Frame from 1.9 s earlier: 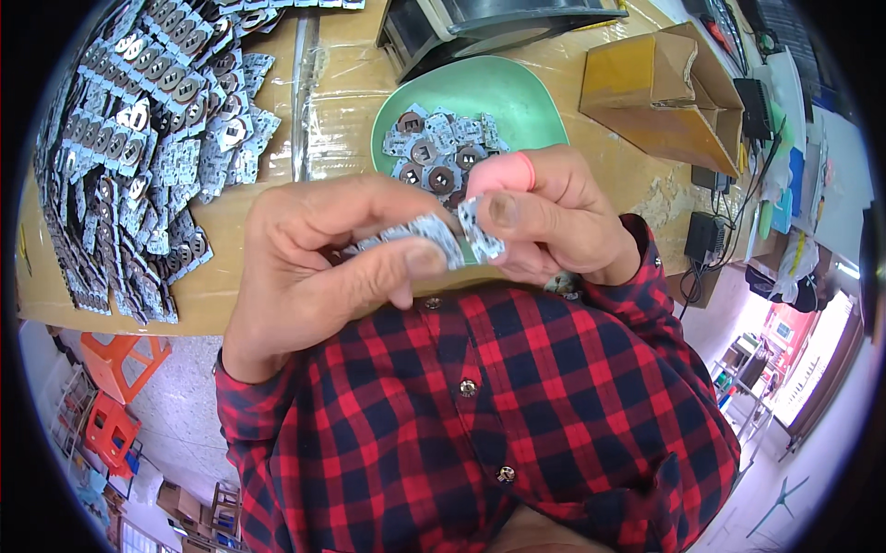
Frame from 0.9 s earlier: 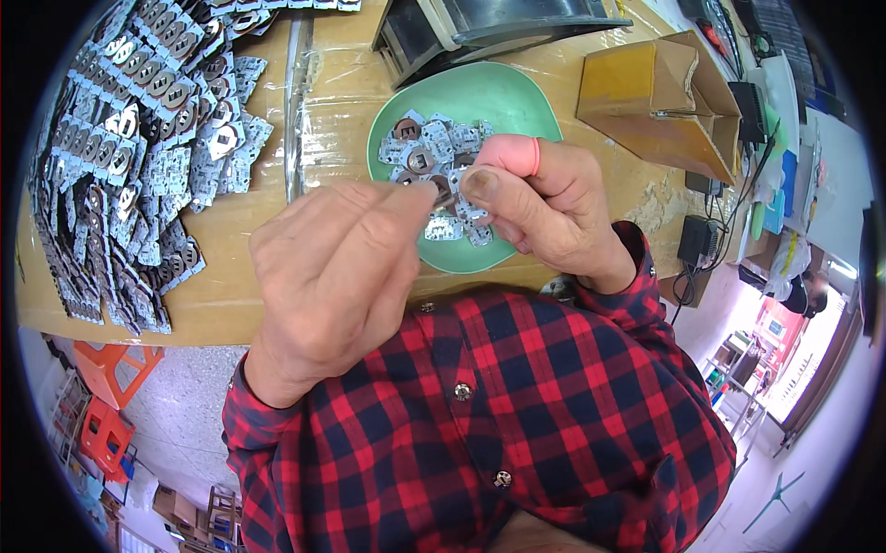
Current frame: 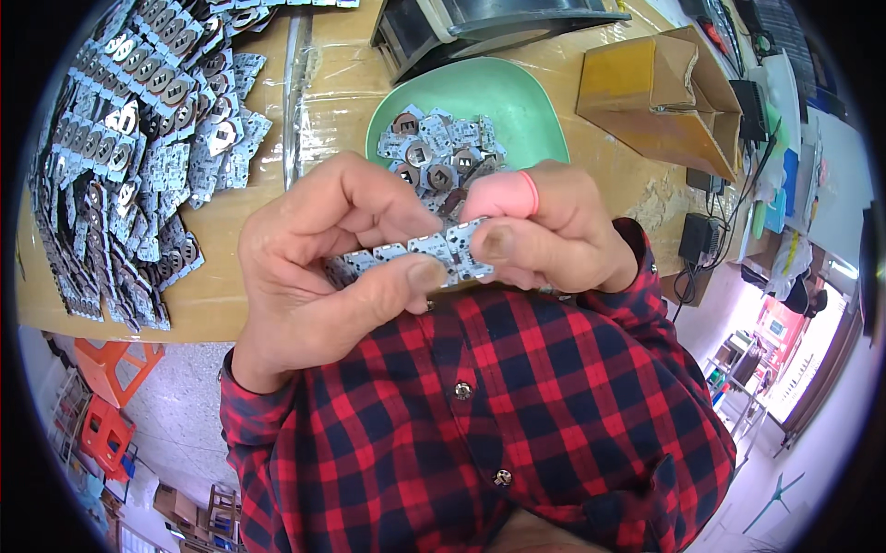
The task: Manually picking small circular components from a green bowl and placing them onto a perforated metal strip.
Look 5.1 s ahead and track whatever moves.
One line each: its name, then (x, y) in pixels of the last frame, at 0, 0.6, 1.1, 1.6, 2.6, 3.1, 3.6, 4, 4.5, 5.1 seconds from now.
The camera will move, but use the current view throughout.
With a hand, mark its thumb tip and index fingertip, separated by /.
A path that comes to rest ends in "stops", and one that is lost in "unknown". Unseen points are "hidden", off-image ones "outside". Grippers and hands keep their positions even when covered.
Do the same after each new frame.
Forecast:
light blue circuit board strip: (404, 257) hidden hidden hidden (410, 219) (395, 213) (439, 186) (431, 200) (423, 216) (417, 202)
left hand: (423, 251)/(419, 219) (413, 210)/(429, 186) (414, 204)/(426, 183) (402, 207)/(431, 177) (427, 227)/(425, 198) (405, 212)/(409, 174) (406, 201)/(416, 167) (418, 228)/(444, 204) (424, 223)/(437, 180) (419, 214)/(416, 177)
right hand: (479, 242)/(480, 254) (479, 175)/(479, 209) (478, 177)/(475, 211) (470, 190)/(477, 187) (466, 233)/(479, 218) (485, 169)/(480, 210) (480, 172)/(476, 205) (483, 167)/(485, 204) (472, 222)/(481, 215) (495, 173)/(493, 221)

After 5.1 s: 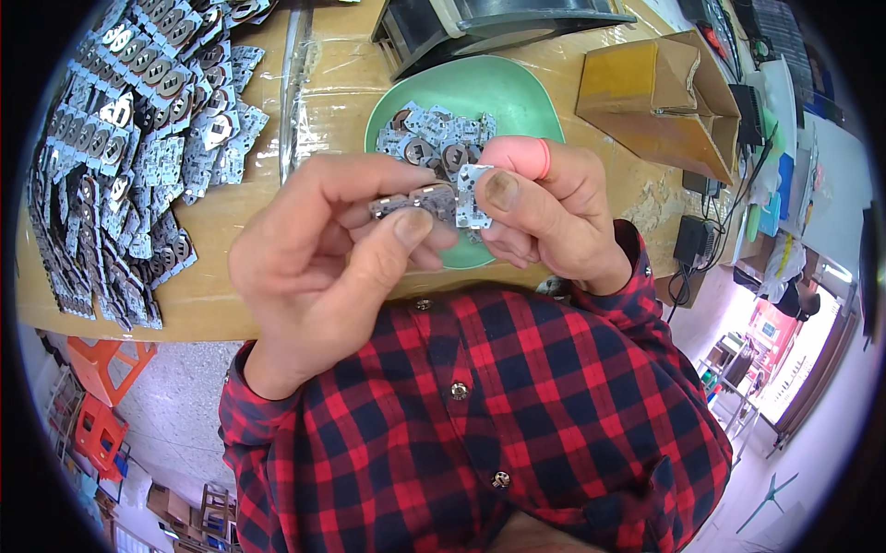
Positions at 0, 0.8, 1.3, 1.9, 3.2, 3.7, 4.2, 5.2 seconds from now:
light blue circuit board strip: (413, 203) (412, 194) (414, 197) (444, 210) (440, 200) (415, 184) (452, 208) (451, 211)
silver coin cell battery: hidden hidden (499, 163) (481, 196) hidden hidden hidden (482, 201)
left hand: (414, 215)/(411, 178) (410, 213)/(400, 175) (403, 209)/(408, 172) (429, 228)/(426, 186) (413, 208)/(425, 184) (408, 211)/(404, 161) (427, 216)/(440, 192) (434, 225)/(444, 183)
right hand: (491, 174)/(488, 222) (482, 181)/(480, 215) (493, 180)/(495, 190) (474, 220)/(481, 211) (477, 176)/(478, 218) (505, 172)/(500, 207) (495, 180)/(492, 213) (487, 212)/(493, 232)

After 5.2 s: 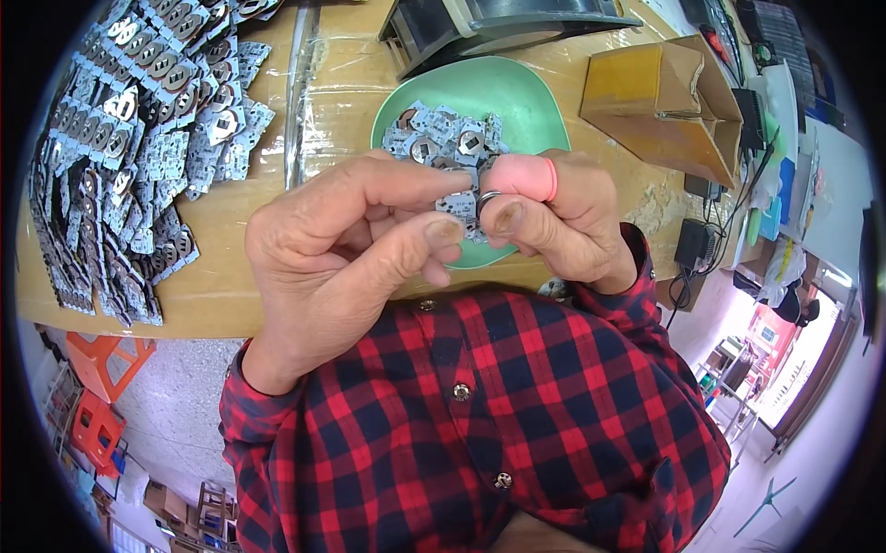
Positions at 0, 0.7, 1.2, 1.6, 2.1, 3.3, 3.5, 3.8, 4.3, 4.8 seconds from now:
light blue circuit board strip: (458, 212) (469, 216) (472, 189) hidden hidden hidden hidden hidden hidden hidden
light blue circuit board strip: hidden hidden hidden outside outside (359, 161) (361, 162) (375, 175) (368, 167) (390, 188)
silver coin cell battery: (489, 202) hidden hidden (503, 165) (485, 163) (469, 205) (488, 186) (491, 194) (505, 182) (502, 187)
left hand: (441, 225)/(451, 184) (438, 209)/(463, 178) (437, 225)/(427, 151) (438, 208)/(446, 160) outside (292, 170)/(309, 110) (299, 166)/(319, 114) (318, 176)/(335, 119) (312, 164)/(324, 114) (324, 168)/(307, 94)
right hand: (494, 213)/(499, 233) (490, 186)/(495, 232) (493, 164)/(506, 217) (515, 163)/(512, 185) (502, 161)/(499, 181) (482, 210)/(475, 237) (495, 197)/(477, 219) (492, 215)/(479, 206) (507, 204)/(489, 186) (486, 208)/(487, 190)

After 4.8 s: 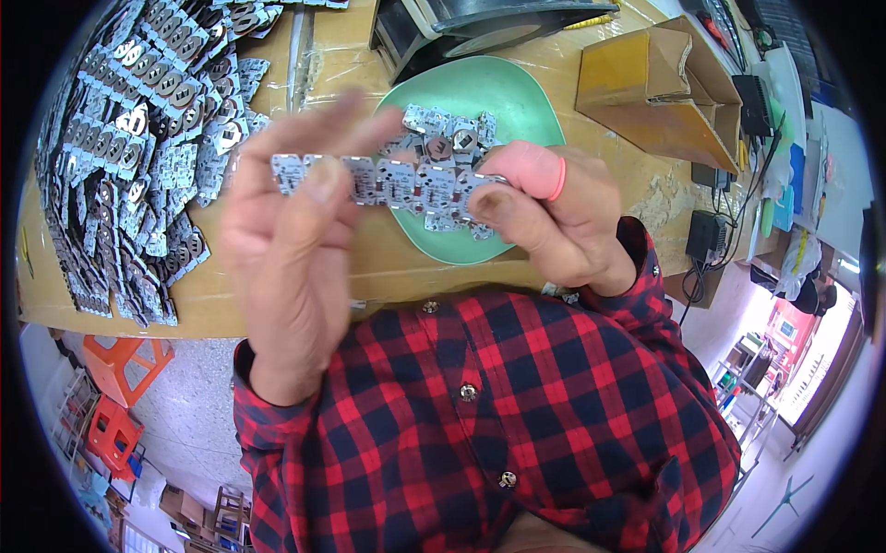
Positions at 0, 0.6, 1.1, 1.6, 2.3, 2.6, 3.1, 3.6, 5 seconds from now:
light blue circuit board strip: (381, 182) (419, 245) (427, 191) (405, 183) (391, 232) (401, 239) (397, 230) (426, 194) (398, 222)
silver coin cell battery: (494, 180) hidden hidden hidden (474, 205) (468, 221) hidden hidden (490, 191)
small light blue circuit board: hidden (479, 218) (466, 181) (466, 183) hidden hidden hidden hidden hidden
left hand: (320, 167)/(304, 102) (425, 235)/(434, 225) (404, 210)/(429, 168) (398, 202)/(408, 163) (397, 229)/(398, 204) (410, 247)/(415, 225) (410, 225)/(412, 199) (402, 209)/(409, 187) (409, 224)/(431, 196)
right hand: (479, 200)/(480, 184) (486, 205)/(484, 250) (480, 173)/(474, 200) (479, 174)/(474, 203) (468, 221)/(480, 212) (456, 249)/(468, 228) (477, 185)/(480, 220) (476, 179)/(481, 214) (478, 209)/(494, 197)

